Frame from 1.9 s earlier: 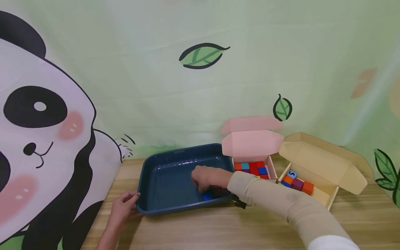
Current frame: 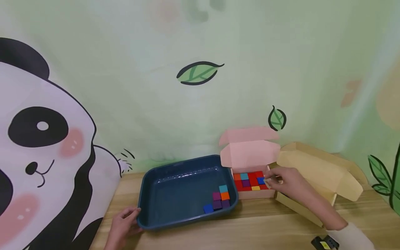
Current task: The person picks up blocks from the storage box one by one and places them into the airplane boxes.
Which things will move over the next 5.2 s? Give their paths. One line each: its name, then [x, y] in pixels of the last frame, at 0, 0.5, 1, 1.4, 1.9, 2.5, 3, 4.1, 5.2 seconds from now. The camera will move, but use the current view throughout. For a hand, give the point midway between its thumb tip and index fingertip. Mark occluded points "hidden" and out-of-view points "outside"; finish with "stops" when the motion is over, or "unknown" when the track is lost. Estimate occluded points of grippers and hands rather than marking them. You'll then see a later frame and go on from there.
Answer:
plain wooden block: [267, 183] [305, 189] hidden hidden hidden [316, 204] stops
teal block: [223, 189] [223, 189] [223, 189] [223, 189] [223, 189] [223, 189] [223, 189] hidden [221, 175]
right hand: [258, 176] [292, 185] [299, 190] [297, 192] [292, 188] [249, 186] [215, 182] [212, 185] [215, 173]

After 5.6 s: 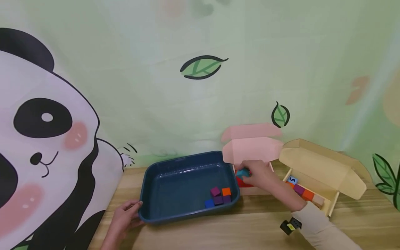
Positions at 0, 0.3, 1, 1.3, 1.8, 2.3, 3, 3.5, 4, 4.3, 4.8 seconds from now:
teal block: [242, 173] [263, 173] [297, 181] [297, 182] [298, 185] [295, 188] [298, 190] stops
magenta block: [215, 192] [215, 192] [215, 192] [215, 192] [215, 192] [215, 192] [215, 192] [215, 192] [214, 189] [214, 182] [232, 179]
right hand: [235, 170] [253, 172] [287, 176] [287, 180] [289, 181] [286, 183] [276, 175] [218, 178] [210, 190] [210, 185] [229, 175]

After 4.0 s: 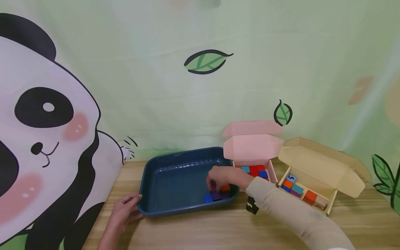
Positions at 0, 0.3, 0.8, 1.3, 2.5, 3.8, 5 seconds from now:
magenta block: [214, 185] [214, 179] [232, 176] [268, 174] hidden [300, 182] [300, 182]
right hand: [210, 187] [210, 181] [229, 172] [261, 172] [284, 173] [290, 181] [206, 197]

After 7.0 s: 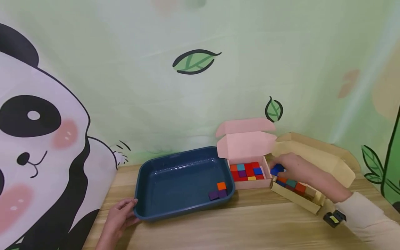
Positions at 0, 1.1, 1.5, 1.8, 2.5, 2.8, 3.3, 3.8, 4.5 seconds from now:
blue block: [277, 170] [302, 181] [300, 184] [299, 185] stops
dark purple block: [213, 196] [213, 196] [213, 196] [213, 196] [213, 196] [213, 196] [213, 196] [208, 189] [236, 167]
right hand: [266, 170] [291, 179] [288, 185] [288, 184] [288, 182] [277, 173] [213, 184] [205, 187] [230, 166]

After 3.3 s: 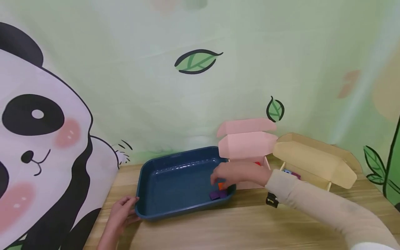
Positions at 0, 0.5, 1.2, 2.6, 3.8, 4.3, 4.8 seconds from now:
dark purple block: [214, 196] [210, 189] [238, 167] hidden hidden hidden hidden
right hand: [214, 183] [206, 187] [232, 166] [289, 173] unknown

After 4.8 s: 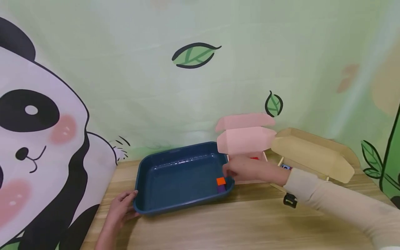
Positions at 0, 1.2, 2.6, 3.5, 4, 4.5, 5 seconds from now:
orange block: [221, 181] [242, 163] [314, 183] [309, 187] hidden hidden hidden
dark purple block: [222, 188] [222, 188] [222, 188] [222, 188] [222, 188] [213, 187] [221, 172]
right hand: [225, 174] [235, 164] [299, 174] unknown

